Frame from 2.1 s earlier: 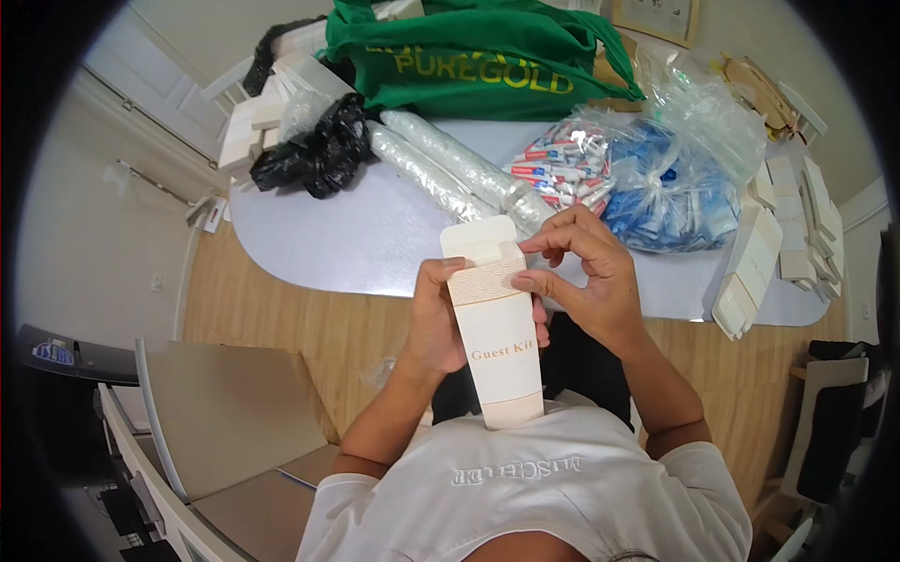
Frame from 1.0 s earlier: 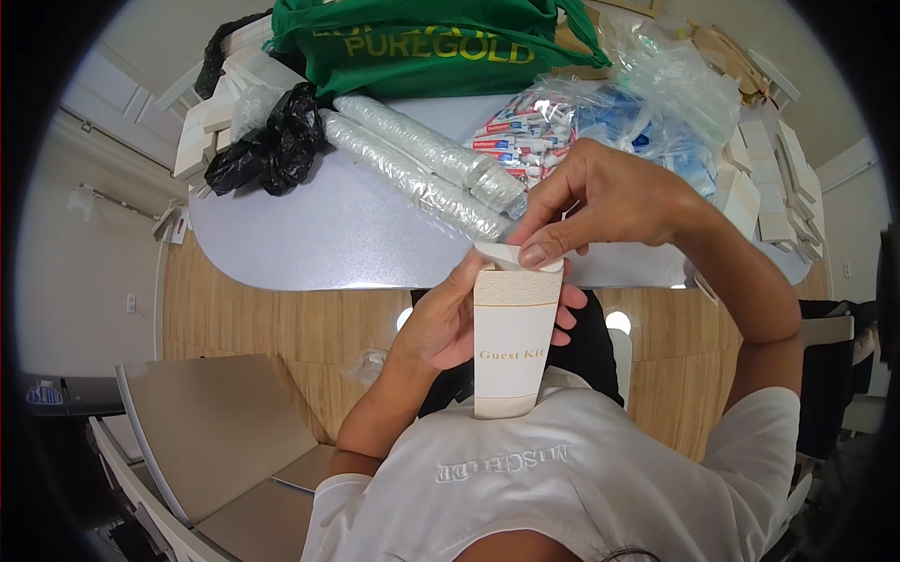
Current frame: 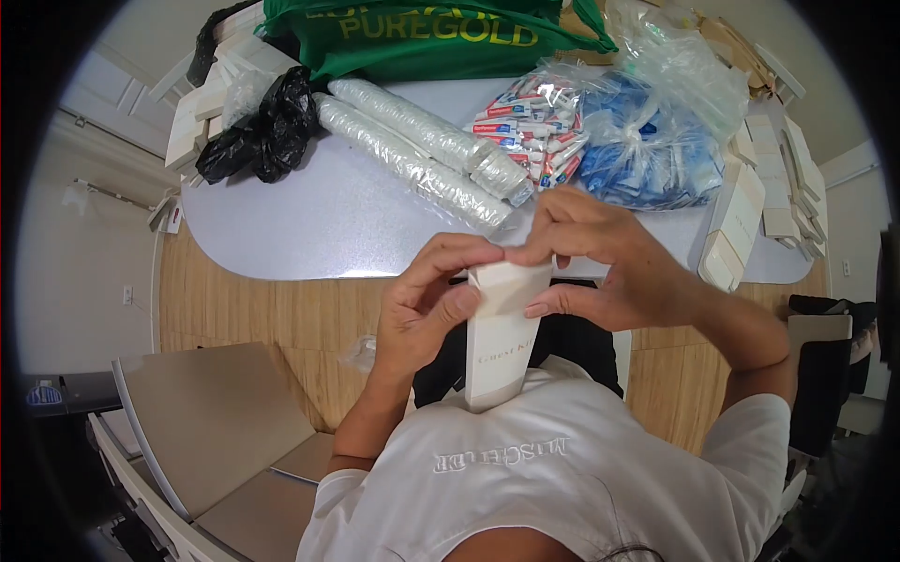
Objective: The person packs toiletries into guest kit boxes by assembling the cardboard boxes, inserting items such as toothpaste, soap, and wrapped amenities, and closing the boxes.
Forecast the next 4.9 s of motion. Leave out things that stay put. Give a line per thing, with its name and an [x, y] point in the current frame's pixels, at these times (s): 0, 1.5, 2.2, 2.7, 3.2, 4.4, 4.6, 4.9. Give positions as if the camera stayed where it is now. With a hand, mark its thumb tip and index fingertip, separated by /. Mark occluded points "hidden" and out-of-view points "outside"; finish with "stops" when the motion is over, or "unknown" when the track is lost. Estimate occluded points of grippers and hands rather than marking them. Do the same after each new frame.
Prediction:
white Guest Kit box: [502, 334] [490, 345] [479, 338] [614, 259] [831, 186] [834, 203] stops
white Guest Kit box: [733, 225] [733, 225] [733, 225] [733, 225] [733, 225] [743, 219] [742, 211] [745, 210]
left hand: [474, 288]/[483, 238] [485, 309]/[472, 272] [471, 303]/[450, 277] [505, 209]/[466, 210] [570, 205]/[561, 173] [735, 275]/[745, 219] [729, 215]/[713, 190] [737, 207]/[735, 223]
right hand: [539, 301]/[524, 271] [498, 296]/[498, 279] [492, 286]/[482, 272] [603, 296]/[604, 228] [842, 200]/[845, 196] [745, 178]/[781, 182] [754, 176]/[794, 185] [767, 177]/[782, 178]

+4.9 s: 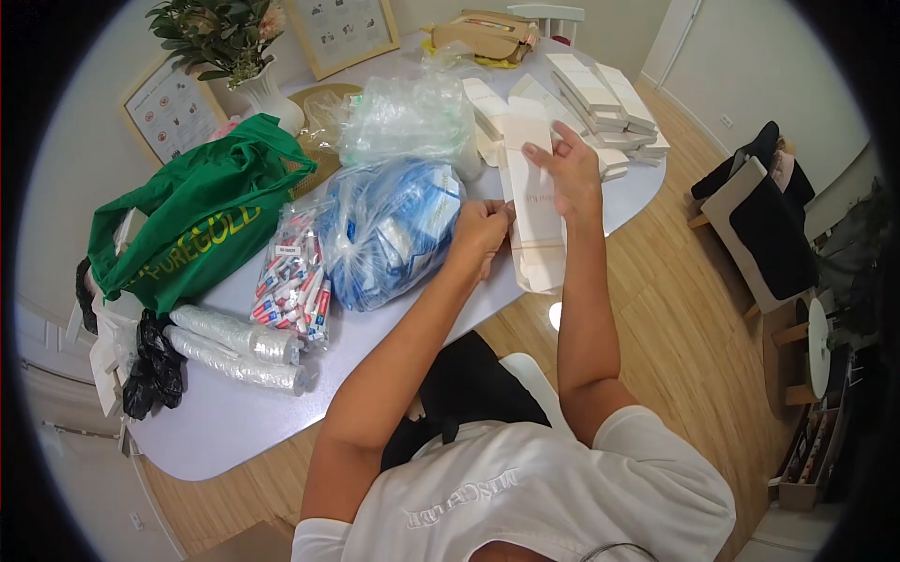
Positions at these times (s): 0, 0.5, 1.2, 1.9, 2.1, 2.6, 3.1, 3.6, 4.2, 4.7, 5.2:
white Guest Kit box: [534, 190] [527, 169] [410, 143] [215, 301] [190, 282] [147, 334] [138, 327] [156, 319] [157, 314] [146, 328] [143, 331]
left hand: [513, 201]/[522, 217] [514, 206]/[516, 208] [396, 193]/[398, 168] [159, 334]/[206, 268] [167, 332]/[173, 249] [107, 336]/[129, 285] [98, 348]/[134, 276] [129, 299]/[167, 274] [136, 296]/[170, 276] [124, 311]/[157, 284] [132, 314]/[160, 285]
right hand: [523, 147]/[555, 126] [511, 119]/[528, 98] [437, 63]/[446, 26] [212, 214]/[174, 215] [176, 221]/[149, 182] [187, 342]/[176, 292] [204, 354]/[178, 345] [203, 360]/[176, 339] [211, 347]/[183, 341] [207, 345]/[172, 341] [201, 329]/[169, 314]

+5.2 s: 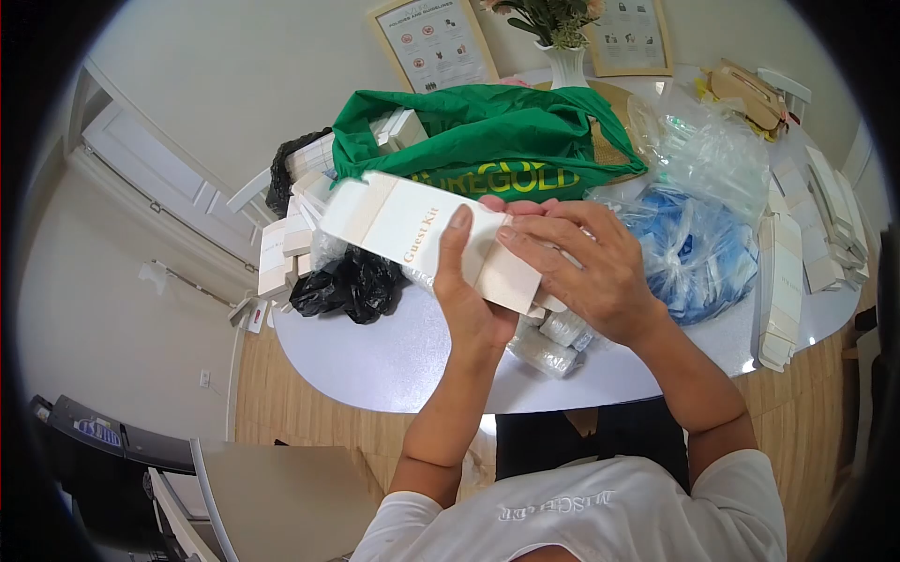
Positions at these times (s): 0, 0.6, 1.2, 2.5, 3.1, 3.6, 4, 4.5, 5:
white Guest Kit box: [429, 239] [440, 254] [461, 237] [427, 227] [408, 253] [406, 260] [418, 261] [417, 254] [434, 236]
left hand: [450, 214]/[501, 203] [417, 211]/[453, 194] [494, 210]/[488, 197] [468, 221]/[472, 191] [454, 232]/[448, 203] [445, 235]/[439, 208] [446, 239]/[447, 211] [453, 242]/[451, 205] [469, 235]/[477, 205]
right hand: [536, 275]/[513, 241] [527, 291]/[507, 234] [517, 286]/[508, 262] [518, 281]/[536, 262] [508, 287]/[519, 253] [520, 266]/[523, 243] [524, 270]/[533, 250] [532, 272]/[535, 262] [520, 272]/[541, 256]

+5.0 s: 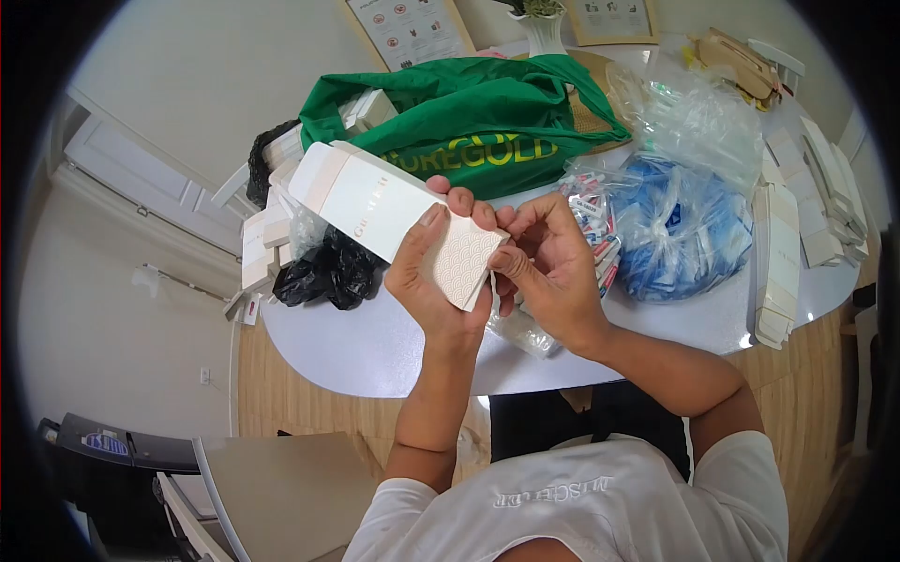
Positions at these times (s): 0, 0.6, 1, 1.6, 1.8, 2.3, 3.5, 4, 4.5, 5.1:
white Guest Kit box: [394, 219] [393, 205] [391, 204] [381, 277] [406, 327] [452, 366] [498, 355] [547, 325] [567, 330] [568, 336]
clear-wrapped toothbrush: hidden hidden hidden hidden hidden [653, 70] [501, 261] [573, 227] [597, 239] hidden
left hand: [429, 215]/[439, 183] [428, 216]/[450, 184] [440, 219]/[455, 177] [354, 328]/[436, 253] [402, 394]/[441, 316] [380, 371]/[480, 312] [521, 336]/[536, 319] [575, 315]/[579, 299] [597, 324]/[605, 318] [599, 332]/[603, 308]
right hand: [488, 251]/[511, 232] [467, 288]/[517, 238] [474, 277]/[514, 237] [660, 82]/[659, 74] [663, 83]/[660, 71] [641, 48]/[626, 36] [510, 270]/[490, 243] [645, 204]/[648, 198] [678, 227]/[682, 206] [694, 175]/[708, 177]

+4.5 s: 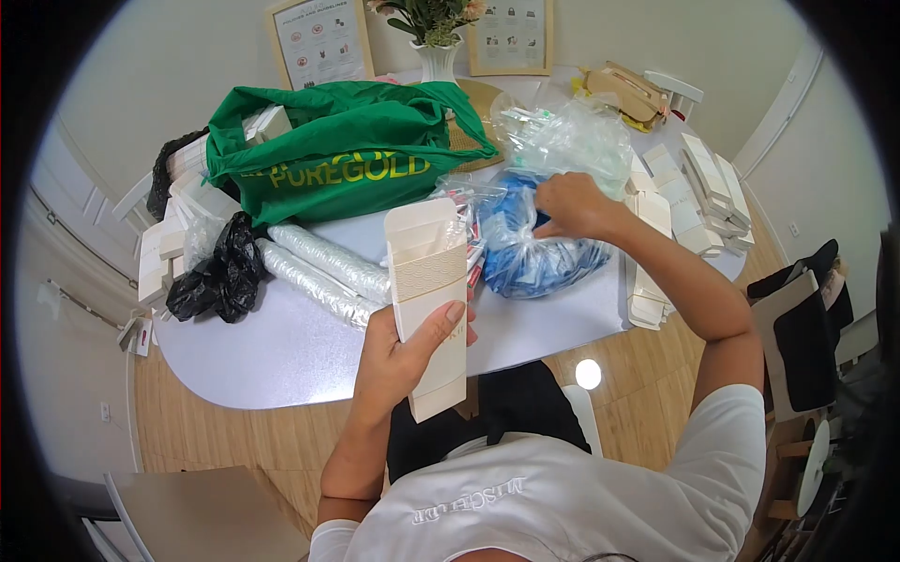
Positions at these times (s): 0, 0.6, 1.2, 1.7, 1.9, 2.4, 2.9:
white Guest Kit box: [430, 312] [432, 318] [443, 330] [423, 342] [430, 340] [420, 355] [423, 388]
blue shampoo sachet: hidden [548, 200] [440, 191] [432, 250] [435, 239] [405, 292] [410, 380]
left hand: [456, 303]/[466, 300] [459, 309]/[464, 295] [470, 326]/[479, 307] [452, 345]/[460, 311] [458, 351]/[465, 317] [448, 351]/[453, 328] [452, 409]/[442, 373]
right hand: [541, 230]/[545, 211] [554, 181]/[569, 183] [487, 147]/[455, 104] [475, 180]/[459, 199] [474, 160]/[458, 181] [425, 287]/[407, 271] [447, 380]/[424, 364]

